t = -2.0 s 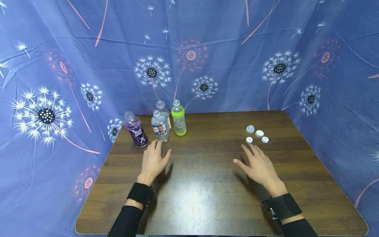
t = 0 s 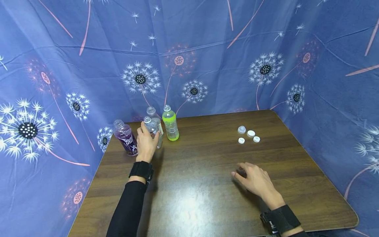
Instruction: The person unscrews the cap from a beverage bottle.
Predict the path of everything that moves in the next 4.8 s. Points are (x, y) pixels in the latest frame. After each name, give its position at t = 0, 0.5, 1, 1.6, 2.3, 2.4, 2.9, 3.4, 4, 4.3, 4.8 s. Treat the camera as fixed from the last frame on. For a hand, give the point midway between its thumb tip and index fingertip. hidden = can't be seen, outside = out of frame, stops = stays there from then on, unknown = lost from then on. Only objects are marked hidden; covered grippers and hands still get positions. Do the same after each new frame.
clear plastic bottle with blue and orange label: (153, 132) (152, 134) (156, 137) (168, 146) (182, 158) (184, 161) (190, 166) stops
left hand: (150, 127) (149, 128) (153, 131) (165, 140) (181, 152) (183, 155) (190, 161) (191, 163) stops
right hand: (237, 171) (236, 171) (235, 170) (236, 167) (238, 162) (238, 161) (240, 152) (248, 144) (257, 140) stops

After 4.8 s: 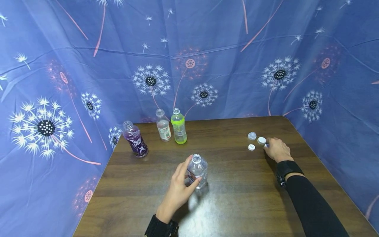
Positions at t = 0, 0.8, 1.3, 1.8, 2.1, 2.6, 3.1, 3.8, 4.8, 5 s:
small white bottle cap: (267, 145) (270, 145) (266, 140) (253, 139) (243, 144) (225, 149) (203, 154) (193, 157) stops
right hand: (269, 146) (272, 146) (266, 140) (251, 140) (241, 145) (224, 150) (203, 157) (193, 161) (194, 159) (195, 158)

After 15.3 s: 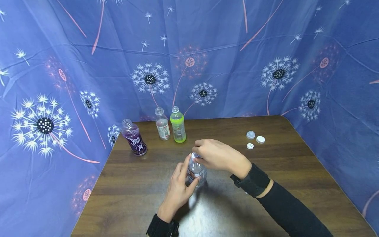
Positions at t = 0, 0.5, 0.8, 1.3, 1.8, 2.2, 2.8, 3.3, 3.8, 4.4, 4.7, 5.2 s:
clear plastic bottle with blue and orange label: (197, 170) (197, 171) (197, 171) (197, 171) (195, 169) (178, 163) (149, 157) (132, 157) (123, 156) (120, 156) (120, 156) (123, 157)
small white bottle cap: (195, 155) (194, 155) (194, 155) (196, 155) (192, 155) (174, 149) (139, 143) (120, 142) (112, 143) stops
left hand: (195, 170) (194, 170) (195, 170) (195, 169) (192, 169) (175, 163) (142, 155) (124, 154) (115, 154) (111, 154) (111, 155) (111, 145)
right hand: (195, 160) (196, 160) (196, 160) (197, 154) (212, 153) (219, 156) (225, 159) (228, 159) (232, 158) (231, 159) (231, 162) (231, 166)

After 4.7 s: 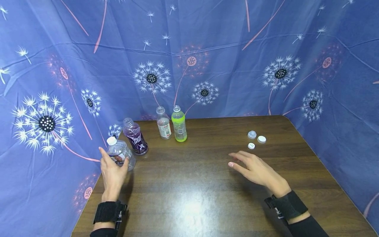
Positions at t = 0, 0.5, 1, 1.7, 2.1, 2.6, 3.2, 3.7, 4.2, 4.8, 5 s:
plastic bottle with purple label: (136, 137) (136, 137) (136, 137) (138, 137) (138, 137) (139, 137) (144, 136) (157, 144) (171, 152) (190, 170) (197, 171)
left hand: (112, 154) (112, 144) (119, 128) (130, 126) (131, 126) (131, 126) (138, 126) (152, 135) (166, 141) (190, 159) (198, 163)
right hand: (233, 162) (232, 166) (232, 168) (233, 170) (234, 170) (234, 170) (237, 170) (240, 169) (243, 165) (244, 160) (243, 159)

